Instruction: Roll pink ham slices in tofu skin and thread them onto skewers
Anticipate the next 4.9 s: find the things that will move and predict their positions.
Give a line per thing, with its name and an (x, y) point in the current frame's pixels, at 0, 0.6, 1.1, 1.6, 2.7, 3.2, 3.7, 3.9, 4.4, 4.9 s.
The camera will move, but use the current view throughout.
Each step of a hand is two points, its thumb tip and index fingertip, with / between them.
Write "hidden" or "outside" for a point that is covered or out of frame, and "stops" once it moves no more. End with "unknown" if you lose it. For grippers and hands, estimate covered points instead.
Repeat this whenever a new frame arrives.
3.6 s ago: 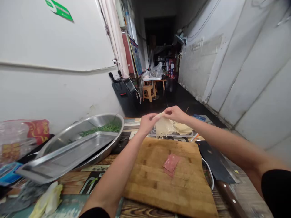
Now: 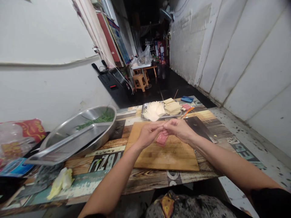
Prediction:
small strip of enoki mushrooms: (163, 127) (149, 131) (151, 132) (159, 136) (177, 152) (176, 152) (177, 151) hidden hidden hidden
pink ham slice: (162, 137) (160, 139) (161, 138) hidden (175, 146) stops
left hand: (164, 130)/(166, 127) (150, 133)/(149, 130) (151, 133)/(150, 132) (160, 138)/(159, 137) (175, 155)/(179, 155) (172, 160)/(180, 154) (175, 155)/(180, 153) (175, 154)/(181, 151) (176, 150)/(178, 151) (173, 149)/(177, 150)
right hand: (163, 126)/(166, 129) (160, 144)/(160, 142) (155, 145)/(157, 140) unknown

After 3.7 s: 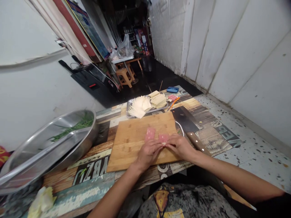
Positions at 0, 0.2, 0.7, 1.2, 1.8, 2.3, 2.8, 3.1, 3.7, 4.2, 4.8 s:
left hand: (162, 149)/(167, 146) (162, 148)/(168, 144) (163, 143)/(166, 144) (160, 142)/(164, 143) (162, 147)/(164, 145) (162, 142)/(165, 145) (163, 144)/(165, 141) (163, 143)/(165, 141) (162, 142)/(163, 146) (162, 142)/(163, 142) (162, 140)/(162, 143)
right hand: (165, 145)/(164, 147) (165, 145)/(164, 147) (167, 148)/(163, 144) (164, 147)/(162, 144) (162, 144)/(163, 144) (162, 143)/(162, 142) (163, 142)/(164, 144) (164, 143)/(163, 144) (162, 143)/(163, 141) (164, 142)/(164, 144) (162, 141)/(163, 140)

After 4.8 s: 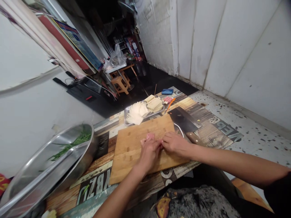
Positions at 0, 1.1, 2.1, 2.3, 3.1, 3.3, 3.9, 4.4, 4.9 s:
pink ham slice: (161, 142) (161, 139) (163, 137) stops
bamboo skewer with ham roll: hidden hidden hidden hidden hidden hidden (161, 93) (159, 93) (172, 149)
left hand: (161, 144)/(162, 148) (162, 143)/(163, 143) (164, 140)/(164, 140) (163, 140)/(163, 139) (162, 137)/(163, 140) (161, 137)/(162, 138) (161, 138)/(163, 139) (161, 140)/(163, 140) (163, 140)/(165, 138)
right hand: (162, 145)/(163, 144) (162, 142)/(165, 142) (163, 139)/(164, 139) (162, 138)/(165, 139) unknown

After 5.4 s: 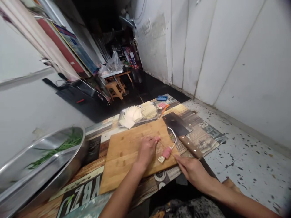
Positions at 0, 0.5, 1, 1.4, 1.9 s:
bamboo skewer with ham roll: (167, 153) (168, 152) (167, 152) (164, 149) (160, 145)
right hand: (179, 163)/(172, 159) (179, 162)/(173, 160) (178, 161)/(171, 160) (173, 156)/(168, 157) (168, 151)/(165, 153)

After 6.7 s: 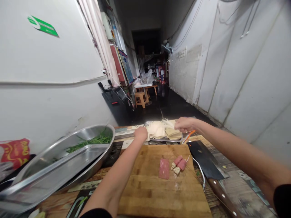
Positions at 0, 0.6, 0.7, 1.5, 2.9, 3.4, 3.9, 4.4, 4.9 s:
pink ham slice: (164, 168) (164, 168) (164, 168) (164, 168) (164, 165) (165, 165) (164, 166) (161, 178) (161, 177)
small strip of enoki mushrooms: (170, 124) (186, 152) (183, 150) (176, 145) (165, 173) (164, 172) (163, 172) (160, 186) hidden
right hand: (176, 131)/(179, 128) (194, 156)/(196, 154) (190, 155)/(190, 153) (170, 141)/(177, 143) unknown

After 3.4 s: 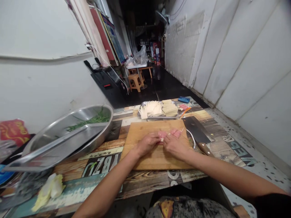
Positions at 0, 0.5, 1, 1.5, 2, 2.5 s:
pink ham slice: (162, 136) (161, 135) (159, 144) stops
small strip of enoki mushrooms: (162, 140) (161, 139) (159, 148) hidden hidden hidden
left hand: (162, 141)/(167, 140) (162, 143)/(163, 141) (158, 152)/(161, 150) (157, 151)/(162, 146) (159, 152)/(162, 149) (159, 150)/(163, 150)

